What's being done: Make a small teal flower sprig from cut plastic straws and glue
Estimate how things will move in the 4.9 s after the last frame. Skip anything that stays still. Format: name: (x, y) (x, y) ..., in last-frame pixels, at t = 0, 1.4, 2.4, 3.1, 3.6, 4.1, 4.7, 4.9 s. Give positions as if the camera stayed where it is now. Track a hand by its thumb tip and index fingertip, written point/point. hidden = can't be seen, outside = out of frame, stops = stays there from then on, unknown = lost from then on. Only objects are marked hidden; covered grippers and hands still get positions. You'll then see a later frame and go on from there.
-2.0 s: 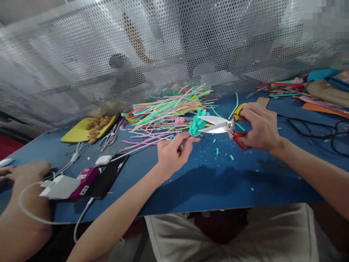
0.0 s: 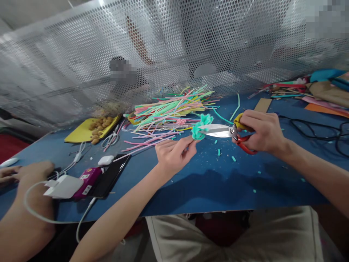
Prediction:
teal straw flower sprig: (201, 127) (209, 142) (210, 145) (212, 146) (212, 141) (203, 129) (200, 128) (198, 126)
scissors with red and yellow handles: (232, 132) (245, 133) (238, 140) (239, 141) (242, 133) (240, 122) (234, 128) (234, 126)
right hand: (237, 132)/(246, 133) (237, 144)/(250, 132) (231, 151)/(242, 140) (232, 146)/(246, 141) (230, 138)/(247, 136) (229, 136)/(240, 128) (234, 133)/(246, 128) (235, 130)/(247, 125)

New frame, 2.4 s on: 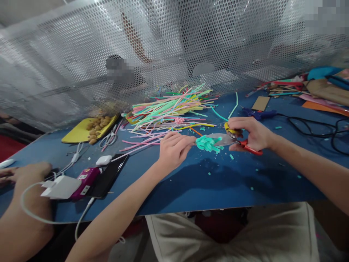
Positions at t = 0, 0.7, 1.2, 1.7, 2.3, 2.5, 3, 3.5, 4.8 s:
teal straw flower sprig: (208, 143) (210, 145) (209, 139) (201, 127) (197, 127) (195, 125) (196, 124) (197, 126) (199, 128)
scissors with red and yellow handles: (235, 138) (237, 139) (240, 131) (238, 121) (232, 127) (231, 125) (229, 126) (229, 128) (231, 132)
right hand: (229, 149)/(240, 139) (230, 144)/(243, 139) (227, 136)/(244, 134) (226, 134)/(237, 127) (231, 131)/(243, 126) (232, 128)/(244, 124) (232, 129)/(241, 126) (233, 131)/(241, 130) (232, 134)/(244, 134)

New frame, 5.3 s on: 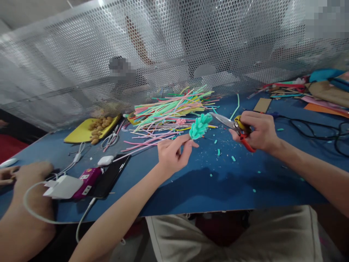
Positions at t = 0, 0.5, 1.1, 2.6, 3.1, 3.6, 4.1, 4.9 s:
right hand: (231, 134)/(248, 134) (227, 134)/(244, 127) (231, 129)/(241, 124) (246, 121)/(254, 121) (246, 119)/(254, 118) (239, 129)/(246, 128) (243, 126)/(254, 127) (239, 126)/(253, 129)

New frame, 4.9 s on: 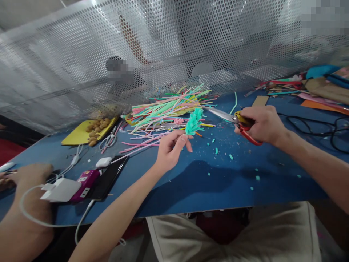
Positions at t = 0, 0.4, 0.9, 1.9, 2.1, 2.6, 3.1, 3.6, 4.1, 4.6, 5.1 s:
teal straw flower sprig: (194, 122) (188, 117) (191, 120) (196, 126) (196, 125) (196, 126) (196, 126) (192, 123) (195, 128) stops
scissors with red and yellow handles: (237, 122) (234, 115) (226, 129) (229, 131) (229, 130) (228, 131) (228, 132) (235, 127) stops
left hand: (185, 138)/(191, 140) (182, 130)/(188, 137) (185, 135)/(188, 142) (187, 139)/(191, 147) (187, 139)/(191, 147) (187, 140)/(192, 147) (188, 140)/(192, 148) (185, 138)/(188, 146) (186, 143)/(189, 151) (186, 140)/(189, 149) (185, 141)/(191, 147)
right hand: (236, 125)/(250, 127) (227, 124)/(241, 120) (225, 135)/(235, 131) (234, 131)/(241, 132) (234, 130)/(240, 130) (233, 132)/(239, 132) (231, 134)/(240, 135) (228, 134)/(245, 130) (230, 130)/(240, 124) (237, 126)/(242, 122) (236, 126)/(245, 123)

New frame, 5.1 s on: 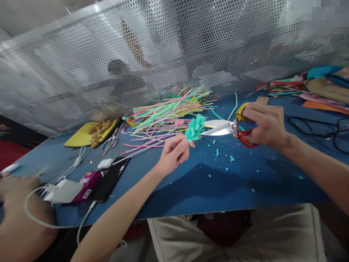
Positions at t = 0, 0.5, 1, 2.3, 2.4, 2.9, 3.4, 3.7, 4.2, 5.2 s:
teal straw flower sprig: (195, 128) (195, 127) (196, 129) (194, 123) (194, 121) (193, 123) (193, 124) (193, 124) (191, 122) (192, 120)
scissors with red and yellow handles: (234, 127) (233, 125) (235, 126) (238, 123) (238, 120) (227, 124) (228, 126) stops
left hand: (186, 142)/(191, 149) (186, 140)/(191, 147) (185, 141)/(190, 148) (184, 137)/(189, 144) (184, 135)/(190, 140) (187, 138)/(189, 137) (186, 140)/(189, 138) (187, 142)/(190, 139) (186, 141)/(189, 139) (186, 138)/(187, 132)
right hand: (236, 127)/(245, 124) (239, 124)/(248, 125) (238, 126)/(246, 124) (234, 127)/(249, 127) (231, 126)/(249, 125) (230, 128)/(234, 123) (228, 131)/(234, 127) (228, 133)/(237, 131) (228, 133)/(238, 132) (231, 131)/(233, 127)

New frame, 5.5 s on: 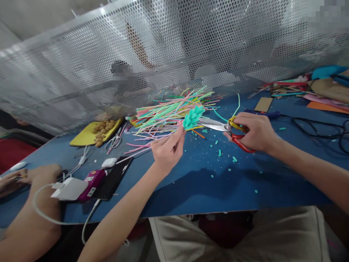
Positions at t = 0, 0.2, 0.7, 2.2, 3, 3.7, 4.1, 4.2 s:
teal straw flower sprig: (193, 118) (192, 117) (194, 120) (195, 125) (198, 126) (201, 126) (198, 123) (194, 120)
left hand: (182, 135)/(185, 128) (180, 135)/(184, 127) (190, 134)/(191, 125) (192, 140)/(185, 134) (194, 141)/(188, 136) (198, 142)/(192, 136) (195, 137)/(191, 131) (193, 135)/(189, 130)
right hand: (229, 134)/(234, 132) (223, 137)/(234, 136) (227, 135)/(232, 132) (225, 139)/(233, 137) (224, 141)/(234, 139) (232, 137)/(241, 139) (230, 133)/(244, 135) (227, 133)/(242, 134)

